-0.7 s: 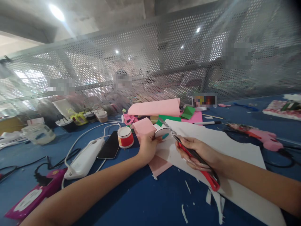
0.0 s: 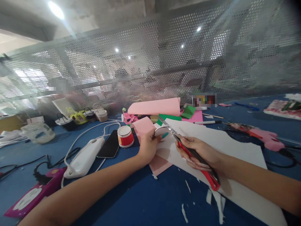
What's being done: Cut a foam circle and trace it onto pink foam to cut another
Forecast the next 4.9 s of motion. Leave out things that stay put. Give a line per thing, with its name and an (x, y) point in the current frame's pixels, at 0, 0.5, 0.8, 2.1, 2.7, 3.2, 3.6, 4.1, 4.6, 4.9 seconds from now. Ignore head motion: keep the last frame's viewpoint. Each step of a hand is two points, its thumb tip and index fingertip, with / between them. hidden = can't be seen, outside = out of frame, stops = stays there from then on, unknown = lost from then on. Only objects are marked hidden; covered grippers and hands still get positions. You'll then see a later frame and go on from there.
white foam circle: (162, 132) (163, 133) (162, 132) (165, 136) (167, 136) (163, 133) (162, 133) (163, 134) stops
left hand: (163, 136)/(164, 134) (163, 138)/(166, 136) (162, 136)/(164, 133) (164, 140)/(169, 139) (168, 142)/(165, 137) (163, 139)/(163, 132) (162, 139)/(163, 133) (163, 139)/(165, 135) stops

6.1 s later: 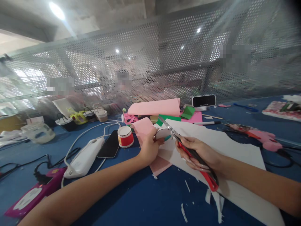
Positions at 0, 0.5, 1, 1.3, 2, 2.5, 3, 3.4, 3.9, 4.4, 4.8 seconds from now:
left hand: (165, 140)/(165, 133) (163, 140)/(166, 135) (165, 140)/(167, 134) (164, 141)/(168, 137) (166, 140)/(166, 134) (165, 140)/(165, 137) (166, 141)/(165, 139) (168, 137)/(163, 134) (166, 133)/(161, 127) (167, 137)/(163, 132) (166, 141)/(168, 136)

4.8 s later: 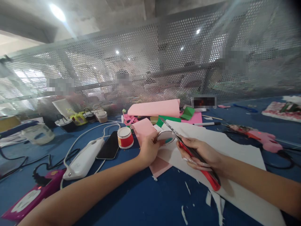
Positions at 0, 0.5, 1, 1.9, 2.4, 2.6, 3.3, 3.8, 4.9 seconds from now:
left hand: (166, 142)/(168, 137) (166, 143)/(168, 138) (166, 142)/(167, 136) (164, 137)/(162, 132) (165, 141)/(167, 135) stops

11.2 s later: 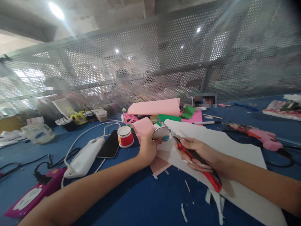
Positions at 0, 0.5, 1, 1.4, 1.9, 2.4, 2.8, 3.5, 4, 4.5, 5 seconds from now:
left hand: (163, 139)/(163, 134) (163, 140)/(165, 134) (163, 141)/(166, 139) (163, 140)/(164, 134) (163, 140)/(165, 139) (161, 139)/(163, 134) (166, 139)/(169, 140) (167, 141)/(164, 127) (164, 139)/(163, 130) (161, 139)/(162, 131) (162, 140)/(165, 135)

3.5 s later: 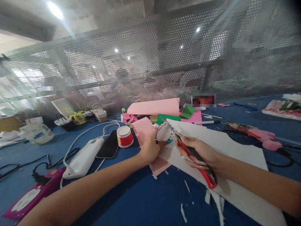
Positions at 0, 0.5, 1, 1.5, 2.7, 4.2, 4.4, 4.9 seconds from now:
left hand: (167, 141)/(164, 127) (164, 139)/(162, 130) (161, 139)/(162, 131) (162, 140)/(164, 134) (165, 139)/(167, 140) (161, 140)/(165, 139) (160, 138)/(162, 138) (161, 139)/(162, 136)

